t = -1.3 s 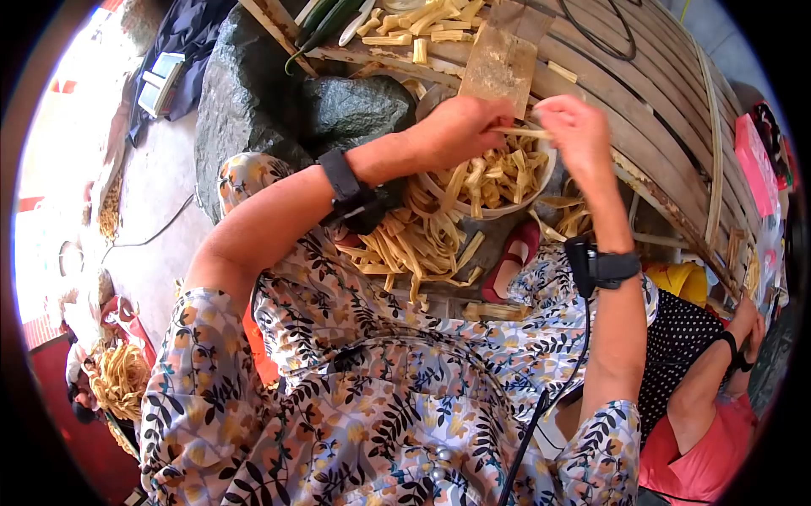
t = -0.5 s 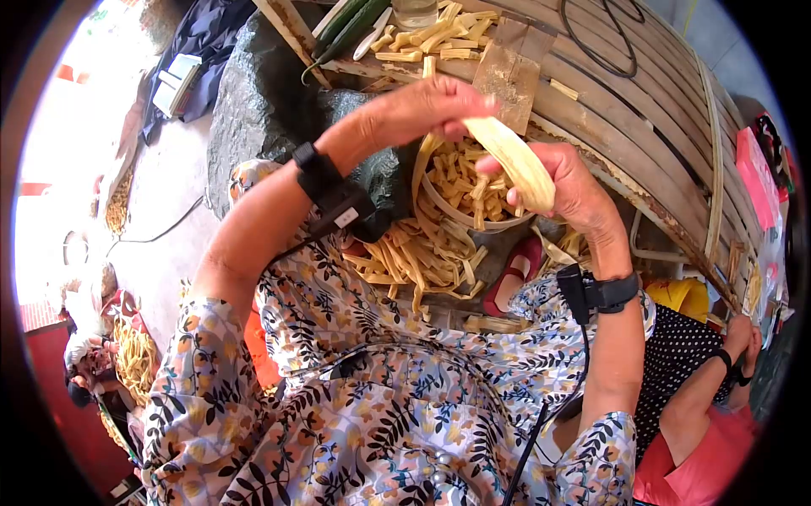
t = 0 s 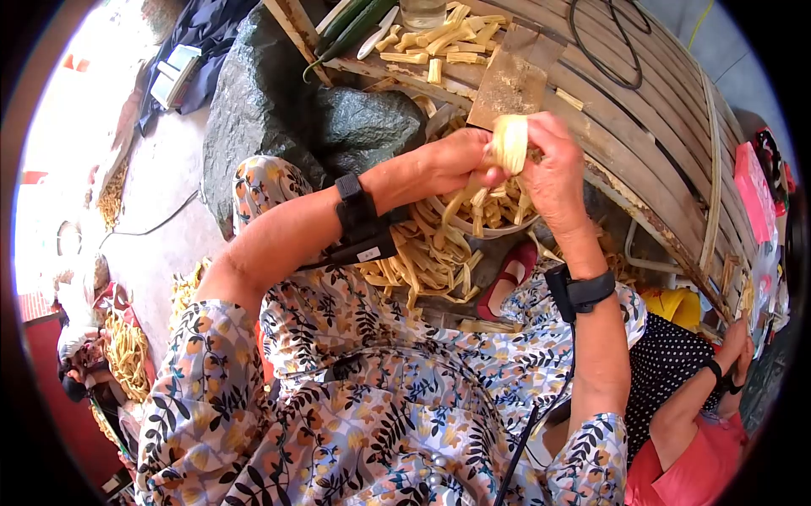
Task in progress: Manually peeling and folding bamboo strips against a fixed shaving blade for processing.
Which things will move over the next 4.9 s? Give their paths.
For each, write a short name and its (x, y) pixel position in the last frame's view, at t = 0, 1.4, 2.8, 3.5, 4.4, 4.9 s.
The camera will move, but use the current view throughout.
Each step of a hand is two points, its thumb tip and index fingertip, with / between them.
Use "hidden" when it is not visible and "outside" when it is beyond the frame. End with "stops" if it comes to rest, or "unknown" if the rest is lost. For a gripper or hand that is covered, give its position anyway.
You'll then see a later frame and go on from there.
long pale yellow strip: (508, 144) (517, 140) (517, 136) (501, 44) (467, 90) (535, 154)
left hand: (513, 150)/(516, 159) (514, 134)/(518, 152) (510, 141)/(508, 164) (488, 42)/(483, 56) (491, 76)/(505, 96) (511, 161)/(523, 150)
right hand: (506, 147)/(513, 123) (560, 124)/(556, 127) (535, 133)/(531, 125) (564, 63)/(563, 63) (544, 128)/(544, 121) (555, 121)/(547, 127)

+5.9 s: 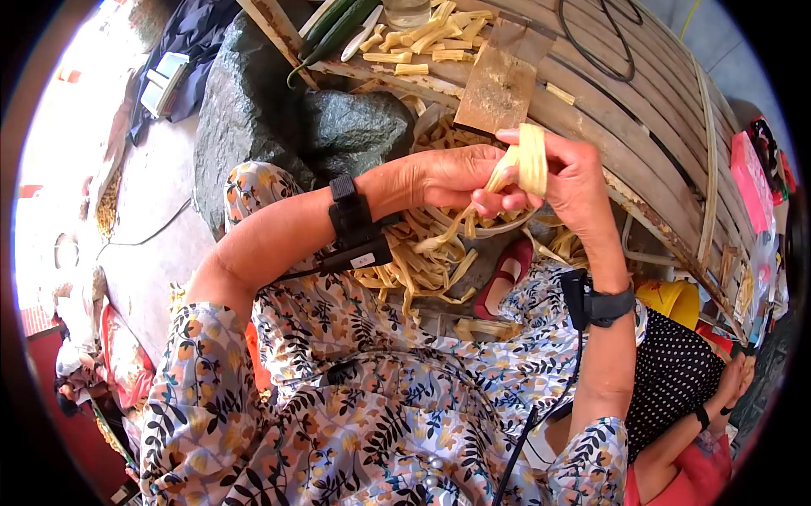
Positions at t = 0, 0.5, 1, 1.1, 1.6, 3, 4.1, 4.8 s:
long pale yellow strip: (522, 159) (514, 144) (508, 133) (514, 139) (507, 146) (513, 107) (490, 43) (455, 65)
left hand: (523, 163)/(529, 197) (505, 126)/(505, 137) (503, 133)/(500, 130) (509, 120)/(513, 126) (503, 145)/(507, 166) (516, 112)/(517, 134) (476, 42)/(474, 53) (453, 66)/(454, 81)
right hand: (512, 163)/(507, 138) (505, 142)/(507, 153) (520, 141)/(517, 133) (544, 125)/(538, 118) (525, 136)/(516, 135) (525, 94)/(510, 94) (555, 59)/(550, 61) (531, 132)/(526, 129)

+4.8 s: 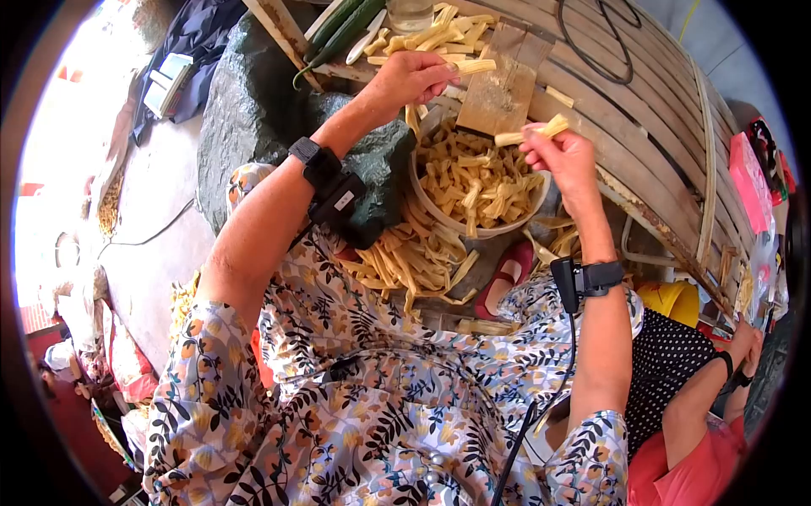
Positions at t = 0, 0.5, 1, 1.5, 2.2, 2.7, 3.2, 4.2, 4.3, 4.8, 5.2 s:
long pale yellow strip: (456, 68) (475, 106) (461, 101) (462, 91) (473, 95) (475, 104) (480, 125) (502, 151) (499, 158) (495, 155) (500, 141)
left hand: (454, 69)/(455, 84) (467, 108)/(465, 121) (452, 104)/(453, 118) (449, 94)/(448, 116) (459, 97)/(460, 119) (466, 107)/(464, 126) (469, 125)/(466, 136) (493, 149)/(513, 178) (495, 154)/(510, 176) (497, 142)/(490, 146) (499, 124)/(496, 136)
right hand: (530, 133)/(525, 130) (477, 186)/(481, 163) (492, 165)/(500, 156) (473, 177)/(468, 153) (468, 215)/(464, 189) (499, 185)/(498, 163) (504, 181)/(502, 184) (487, 160)/(480, 137) (482, 166)/(479, 145) (490, 150)/(490, 162) (539, 125)/(533, 117)

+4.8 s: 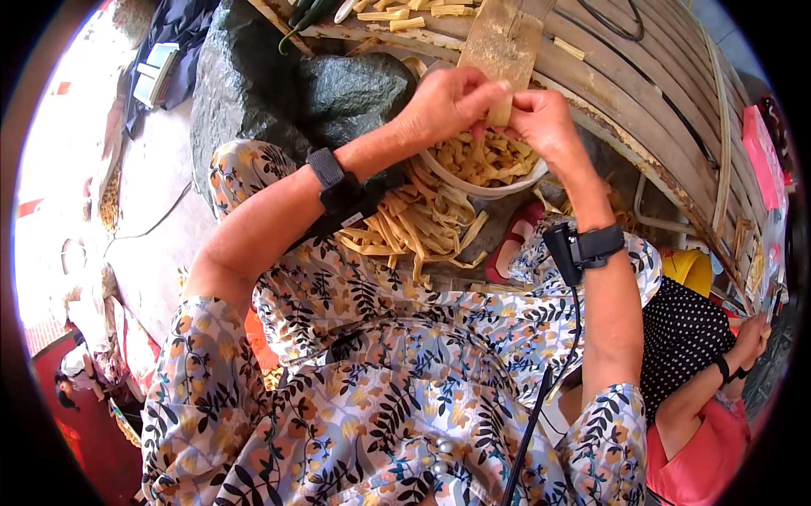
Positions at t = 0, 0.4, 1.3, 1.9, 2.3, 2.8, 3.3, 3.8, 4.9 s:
long pale yellow strip: (499, 108) (503, 91) (512, 91) (507, 86) (498, 85) (493, 54) outside (465, 1) (515, 78)
left hand: (500, 93)/(493, 98) (501, 72)/(498, 86) (497, 100)/(491, 104) (493, 93)/(494, 109) (486, 89)/(487, 105) (473, 55)/(477, 71) outside/(476, 1) outside/(462, 5) (500, 64)/(479, 94)
right hand: (494, 103)/(494, 116) (546, 74)/(539, 65) (502, 89)/(502, 85) (558, 68)/(544, 72) (516, 81)/(509, 72) (542, 47)/(537, 45) (552, 4)/(549, 4) (553, 22)/(552, 22) (530, 87)/(488, 93)

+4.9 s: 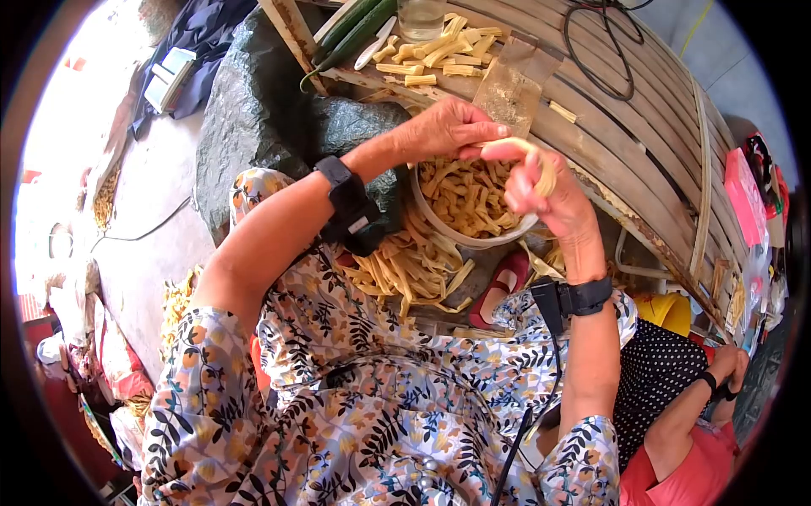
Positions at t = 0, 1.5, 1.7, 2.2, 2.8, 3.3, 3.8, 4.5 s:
long pale yellow strip: (517, 145) (527, 141) (516, 142) (511, 149) (476, 104) (473, 111) (489, 150) (487, 138)
left hand: (505, 131)/(482, 156) (510, 129)/(512, 147) (505, 140)/(510, 159) (498, 146)/(500, 168) (474, 78)/(503, 83) (481, 101)/(491, 112) (473, 152)/(484, 150) (479, 135)/(493, 126)
right hand: (530, 157)/(494, 159) (557, 134)/(554, 129) (553, 134)/(548, 123) (533, 142)/(530, 145) (482, 165)/(496, 127) (503, 146)/(498, 128) (498, 154)/(497, 149) (510, 148)/(506, 139)

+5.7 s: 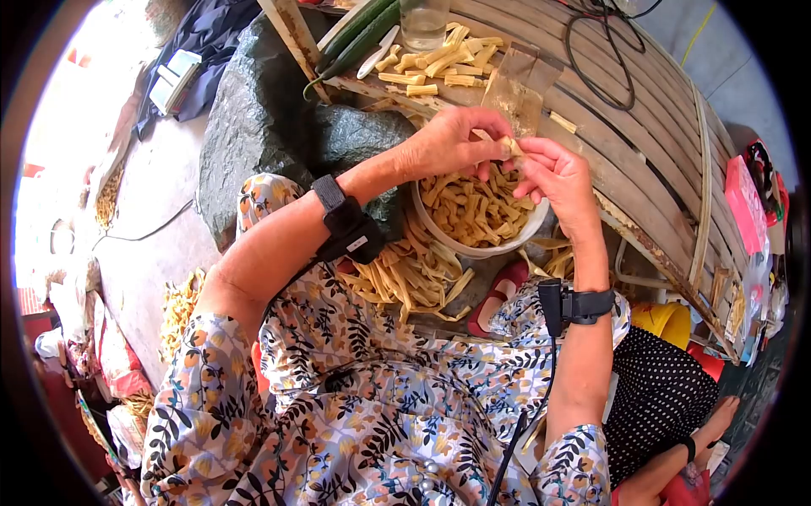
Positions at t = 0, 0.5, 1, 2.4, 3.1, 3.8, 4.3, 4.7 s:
long pale yellow strip: (507, 147) (504, 149) (511, 135) (489, 72) hidden hidden hidden hidden
knotted yellow strip piece: hidden hidden hidden (550, 107) (502, 198) (485, 190) (497, 185) (494, 185)
left hand: (506, 150)/(512, 143) (509, 140)/(507, 143) (498, 133)/(498, 137) (480, 70)/(477, 75) (416, 33)/(430, 41) (482, 201)/(490, 187) (488, 186)/(496, 180) (482, 172)/(489, 173)
right hand: (524, 157)/(516, 144) (513, 157)/(507, 151) (530, 138)/(524, 126) (554, 109)/(554, 104) (513, 199)/(502, 187) (496, 194)/(490, 190) (518, 193)/(508, 184) (505, 191)/(497, 185)

